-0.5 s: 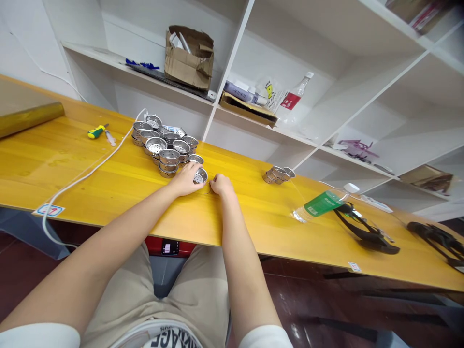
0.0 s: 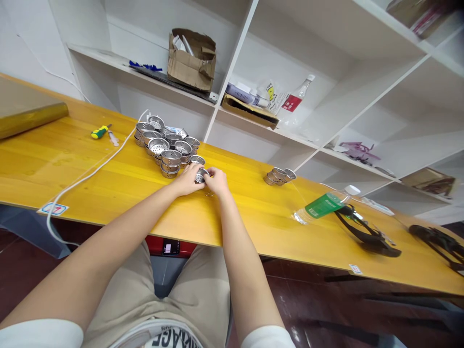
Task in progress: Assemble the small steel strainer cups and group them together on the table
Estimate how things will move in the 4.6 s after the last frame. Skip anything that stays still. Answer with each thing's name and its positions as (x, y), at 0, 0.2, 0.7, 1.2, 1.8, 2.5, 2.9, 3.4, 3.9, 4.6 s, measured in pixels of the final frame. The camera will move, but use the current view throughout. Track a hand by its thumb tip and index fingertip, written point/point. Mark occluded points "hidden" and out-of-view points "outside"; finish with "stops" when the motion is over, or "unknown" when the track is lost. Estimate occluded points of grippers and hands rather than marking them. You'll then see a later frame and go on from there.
small steel strainer cup: (201, 175) (200, 177) (202, 177) (203, 174) (205, 171) (208, 171) (229, 171) (232, 174) (232, 169) (232, 169)
small steel strainer cup: (198, 161) (198, 161) (198, 161) (198, 161) (198, 161) (198, 161) (198, 161) (198, 161) (199, 165) (208, 172)
small steel strainer cup: hidden hidden hidden (197, 177) (198, 174) (201, 174) (222, 176) (228, 180) (229, 176) hidden
left hand: (204, 184)/(205, 168) (205, 188)/(205, 167) (205, 189)/(205, 168) (204, 187)/(202, 163) (204, 183)/(205, 164) (209, 184)/(207, 163) (203, 177)/(204, 164) (202, 178)/(204, 166) (201, 175)/(204, 168) (204, 180)/(214, 164)
right hand: (205, 175)/(202, 175) (207, 175)/(202, 176) (208, 176)/(203, 180) (209, 175)/(204, 176) (209, 170)/(205, 173) (210, 171)/(206, 167) (232, 175)/(232, 170) (237, 175)/(235, 174) (242, 163)/(245, 165) (209, 172)/(206, 173)

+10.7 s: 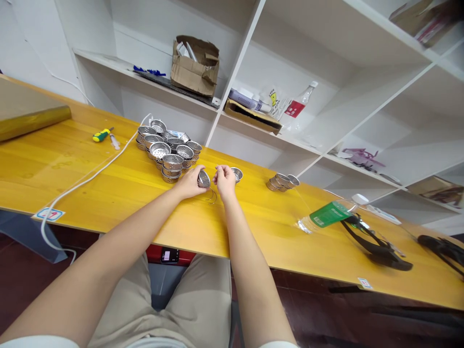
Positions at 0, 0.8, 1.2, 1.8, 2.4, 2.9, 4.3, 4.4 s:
right hand: (218, 165)/(217, 169) (213, 170)/(214, 171) (213, 171)/(213, 171) (210, 172)/(207, 173) (210, 173)/(205, 172) (210, 175)/(205, 174) (209, 176)/(214, 178) (209, 175)/(213, 179)

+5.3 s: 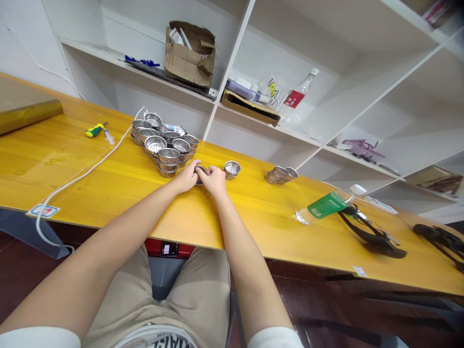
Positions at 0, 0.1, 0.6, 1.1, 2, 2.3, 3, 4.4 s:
small steel strainer cup: (201, 174) (201, 174) (200, 173) (199, 173) (199, 173) (196, 172) (197, 171) (196, 159)
left hand: (196, 174)/(202, 163) (196, 175)/(202, 164) (202, 179)/(205, 170) (201, 179)/(204, 170) (204, 182)/(204, 162) (200, 180)/(196, 161) (198, 178)/(199, 162) (205, 182)/(206, 171)
right hand: (197, 168)/(208, 177) (198, 168)/(209, 176) (204, 173)/(208, 175) (204, 175)/(208, 174) (204, 167)/(209, 172) (223, 160)/(218, 163) (228, 167)/(238, 165) (222, 166)/(224, 166)

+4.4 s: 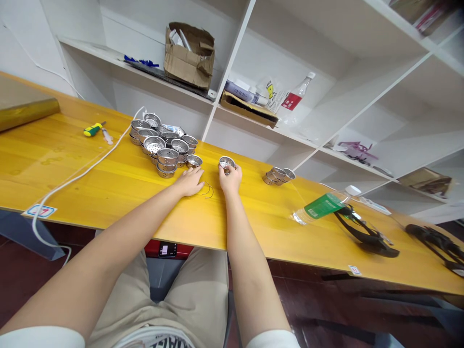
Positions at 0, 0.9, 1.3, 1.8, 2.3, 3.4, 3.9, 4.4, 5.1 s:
small steel strainer cup: (226, 164) (196, 168) (197, 169) (197, 170) (198, 169) (200, 173) stops
left hand: (204, 183)/(205, 172) (200, 174)/(197, 161) (200, 177)/(199, 163) (201, 178)/(199, 164) (201, 177)/(200, 163) (203, 181)/(203, 166) (202, 183)/(202, 164) (200, 182)/(206, 164) (203, 182)/(210, 168)
right hand: (221, 167)/(223, 167) (202, 178)/(206, 179) (205, 182)/(204, 183) (206, 183)/(206, 187) (206, 179)/(207, 180) (212, 159)/(210, 164) (215, 158)/(211, 162) (209, 160)/(206, 165) (206, 163)/(207, 172)

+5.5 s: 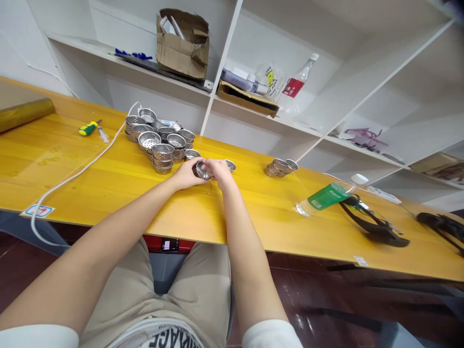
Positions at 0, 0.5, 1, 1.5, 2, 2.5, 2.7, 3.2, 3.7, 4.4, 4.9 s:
small steel strainer cup: (203, 170) (203, 171) (201, 170) (200, 166) (201, 150) (191, 151) stops
small steel strainer cup: (231, 166) (231, 166) (231, 166) (231, 166) (231, 166) (227, 166) (226, 165) (219, 161) (196, 169) stops
left hand: (208, 182)/(207, 163) (209, 184)/(208, 165) (208, 181)/(206, 163) (207, 177)/(202, 157) (200, 180)/(192, 185) (201, 179)/(196, 181) (202, 178)/(203, 170) (203, 176)/(203, 165) (203, 179)/(200, 162) stops
right hand: (203, 160)/(203, 167) (202, 162)/(202, 169) (202, 161)/(203, 166) (203, 160)/(211, 163) (204, 151)/(209, 158) (219, 152)/(218, 155) (224, 162)/(233, 161) (215, 163)/(221, 166) (207, 172)/(213, 173) (208, 180)/(213, 178) (213, 156)/(213, 158)

